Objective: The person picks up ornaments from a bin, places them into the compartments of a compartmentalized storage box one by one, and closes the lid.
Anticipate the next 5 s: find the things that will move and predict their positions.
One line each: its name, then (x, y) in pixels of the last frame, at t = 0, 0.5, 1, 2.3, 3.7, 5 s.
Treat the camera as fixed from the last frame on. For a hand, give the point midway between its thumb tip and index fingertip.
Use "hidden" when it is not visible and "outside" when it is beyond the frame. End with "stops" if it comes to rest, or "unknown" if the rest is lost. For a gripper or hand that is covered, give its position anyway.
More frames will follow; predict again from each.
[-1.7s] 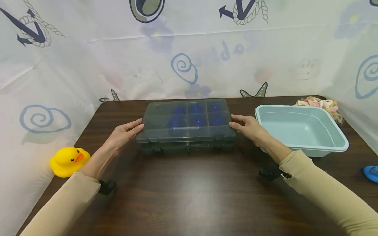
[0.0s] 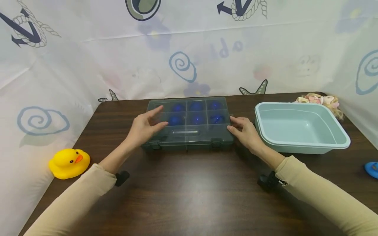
left hand: (162, 117) (212, 129) (212, 133) (212, 133) (178, 127) (149, 133)
right hand: (224, 122) (225, 122) (229, 144) (215, 151) (204, 151) (154, 155)

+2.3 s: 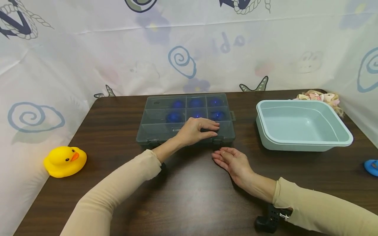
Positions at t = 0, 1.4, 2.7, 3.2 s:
left hand: (213, 131) (177, 125) (148, 131) (148, 131)
right hand: (215, 149) (204, 149) (153, 153) (154, 153)

